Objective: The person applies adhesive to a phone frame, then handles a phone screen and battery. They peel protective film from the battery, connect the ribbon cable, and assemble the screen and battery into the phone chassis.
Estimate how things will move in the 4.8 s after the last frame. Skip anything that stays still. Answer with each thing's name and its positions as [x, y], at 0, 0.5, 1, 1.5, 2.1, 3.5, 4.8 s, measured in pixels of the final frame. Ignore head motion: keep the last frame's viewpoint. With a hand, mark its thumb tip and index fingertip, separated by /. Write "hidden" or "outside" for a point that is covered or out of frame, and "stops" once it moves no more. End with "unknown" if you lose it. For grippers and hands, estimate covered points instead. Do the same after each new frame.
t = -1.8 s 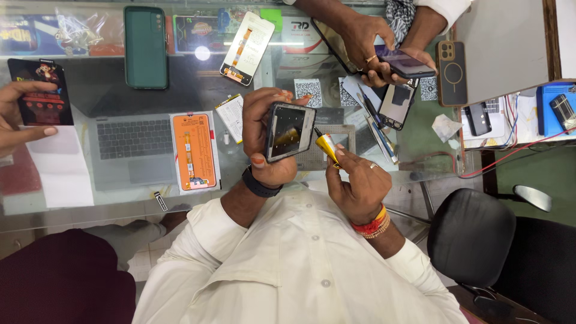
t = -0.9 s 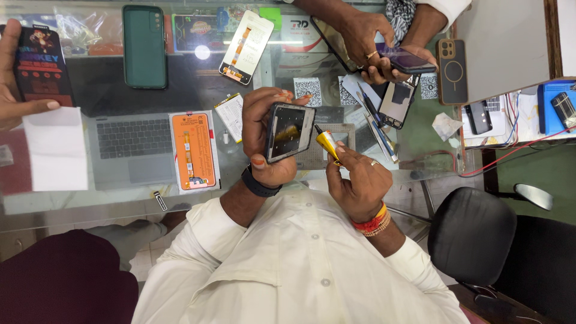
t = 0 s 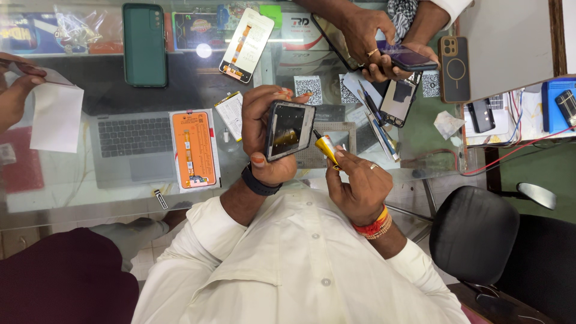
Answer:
yellow and silver glue tube: [328, 149] [327, 152] [326, 153] [326, 154] [324, 156] [324, 162] [323, 166]
right hand: [333, 157]/[340, 154] [332, 160]/[340, 157] [333, 161]/[339, 158] [332, 163]/[338, 159] [331, 165]/[338, 160] [331, 169]/[336, 165] [331, 174]/[336, 170]

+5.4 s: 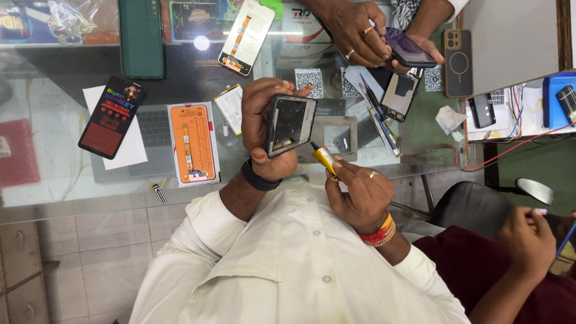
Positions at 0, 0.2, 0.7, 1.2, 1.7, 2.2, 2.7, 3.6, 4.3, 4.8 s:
black and silver phone frame: [292, 124] [291, 124] [265, 104] [275, 124] [298, 136] stops
yellow and silver glue tube: [325, 160] [324, 168] [401, 145] [420, 154] [398, 173] [396, 167] [383, 166] [186, 170] [201, 171] [207, 169]
small white glue cap: [225, 131] [225, 131] [225, 131] [225, 131] [225, 131] [225, 131] [225, 131] [226, 133] [221, 154] [222, 156]
left hand: [251, 155]/[280, 87] [251, 153]/[280, 87] [209, 86]/[250, 61] [243, 85]/[284, 82] [266, 83]/[312, 107] [282, 78]/[287, 113] [298, 121]/[277, 107] [199, 180]/[189, 155] [210, 178]/[207, 157] [217, 177]/[217, 157]
right hand: [332, 167]/[337, 165] [331, 175]/[336, 172] [410, 149]/[405, 142] [422, 160]/[430, 148] [386, 179]/[399, 159] [384, 179]/[394, 158] [369, 177]/[375, 156] [225, 139]/[233, 132] [224, 159]/[221, 150] [225, 155]/[221, 151]

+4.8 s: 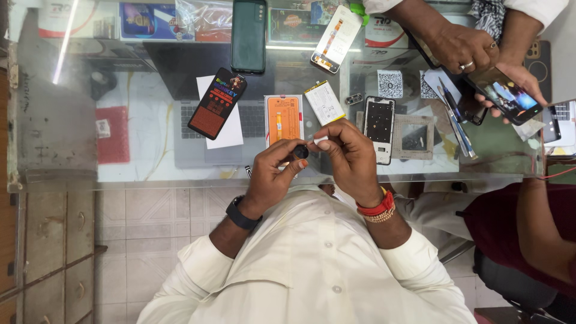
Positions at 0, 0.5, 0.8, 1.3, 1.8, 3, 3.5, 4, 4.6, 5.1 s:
yellow and silver glue tube: [298, 154] [298, 151] [299, 150] [298, 149] [298, 148] [304, 152] [303, 152] [306, 157] [309, 160] [176, 132]
left hand: [307, 162]/[307, 144] [308, 159]/[307, 139] [309, 158]/[308, 139] [309, 157]/[308, 138] [309, 157]/[308, 138] [314, 160]/[314, 142] [312, 161]/[311, 142] [315, 167]/[312, 146] [316, 170]/[313, 147] [192, 133]/[170, 128]
right hand: [322, 140]/[318, 136] [319, 137]/[315, 134] [319, 137]/[316, 134] [318, 136]/[315, 134] [318, 135]/[315, 133] [324, 139]/[321, 137] [324, 139]/[322, 139] [324, 142]/[324, 140] [315, 149]/[328, 163] [333, 239]/[333, 237]

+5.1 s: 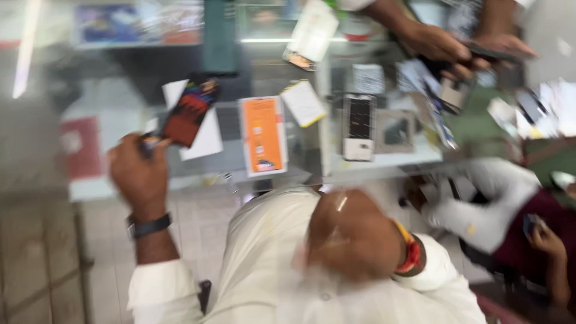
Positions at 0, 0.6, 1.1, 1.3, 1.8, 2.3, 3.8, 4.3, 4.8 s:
orange-backed phone screen: [263, 135] [263, 135] [264, 130] [262, 128] [287, 119] [327, 130] [276, 138] [269, 143] [265, 140]
white and red screen sleeve: [282, 133] [282, 133] [282, 133] [251, 129] [271, 117] [288, 128] hidden [266, 134] [266, 134]
left hand: [167, 142]/[143, 139] [157, 134]/[137, 129] [251, 152]/[247, 130] [244, 152]/[239, 127] [278, 160]/[271, 129] [276, 149]/[300, 132] [251, 162]/[250, 123] [246, 167]/[248, 127] [251, 163]/[246, 121]
right hand: [318, 250]/[318, 248] [360, 167]/[369, 142] [256, 156]/[279, 115] [252, 151]/[274, 105] [287, 144]/[307, 94] [343, 143]/[328, 109] [280, 141]/[286, 137] [276, 162]/[298, 134] [264, 161]/[291, 122]

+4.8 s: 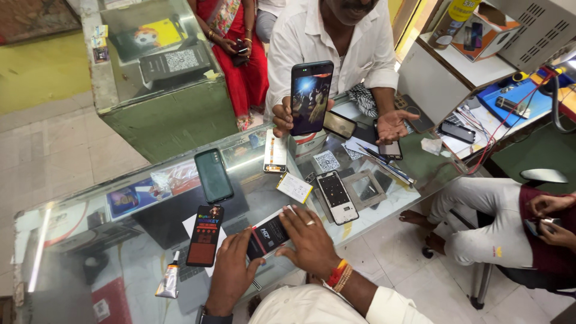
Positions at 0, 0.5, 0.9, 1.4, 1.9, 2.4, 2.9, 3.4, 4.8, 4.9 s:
black screen protector with monkey print: [204, 236] [204, 236] [207, 233] [211, 230] [208, 229] [274, 270] [280, 236] [279, 234] [274, 235] [275, 236]
left hand: [265, 261]/[250, 226] [263, 259]/[248, 219] [201, 247]/[203, 253] [227, 250]/[194, 235] [217, 249]/[193, 232] [265, 269]/[266, 251] [254, 267]/[229, 228] [265, 267]/[229, 224] [261, 269]/[230, 227] [260, 270]/[230, 228]
right hand: [275, 253]/[284, 213] [266, 275]/[262, 225] [310, 223]/[312, 225] [308, 232]/[306, 228] [296, 240]/[297, 223] [294, 269]/[275, 238] [301, 246]/[286, 210] [302, 245]/[283, 203] [306, 240]/[291, 197] [310, 236]/[299, 196]

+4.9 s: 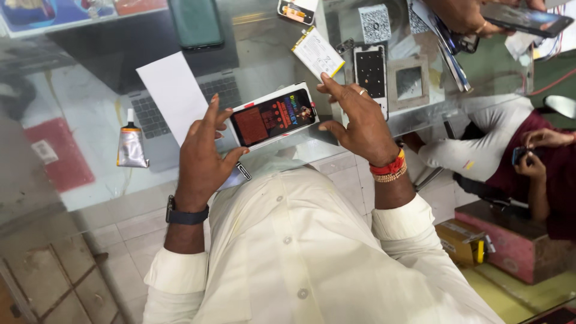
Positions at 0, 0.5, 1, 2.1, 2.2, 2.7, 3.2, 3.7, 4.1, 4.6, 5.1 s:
black screen protector with monkey print: [275, 117] [273, 117] [273, 118] [275, 117] [272, 117] [276, 115] [275, 115] [277, 114] [221, 121] [227, 113] [246, 123]
left hand: [249, 153]/[215, 95] [246, 152]/[214, 97] [247, 151]/[217, 98] [247, 150]/[212, 95] [248, 150]/[217, 98] [260, 150]/[255, 100] [261, 148]/[256, 100] [261, 144]/[253, 96] [214, 139]/[203, 96] [220, 157]/[220, 121] [238, 159]/[231, 122]
right hand: [319, 129]/[325, 74] [314, 126]/[320, 109] [312, 127]/[300, 81] [313, 129]/[303, 81] [317, 122]/[312, 80] [309, 123]/[316, 105] [313, 121]/[316, 112] [314, 117]/[315, 104] [310, 105]/[316, 102] stops

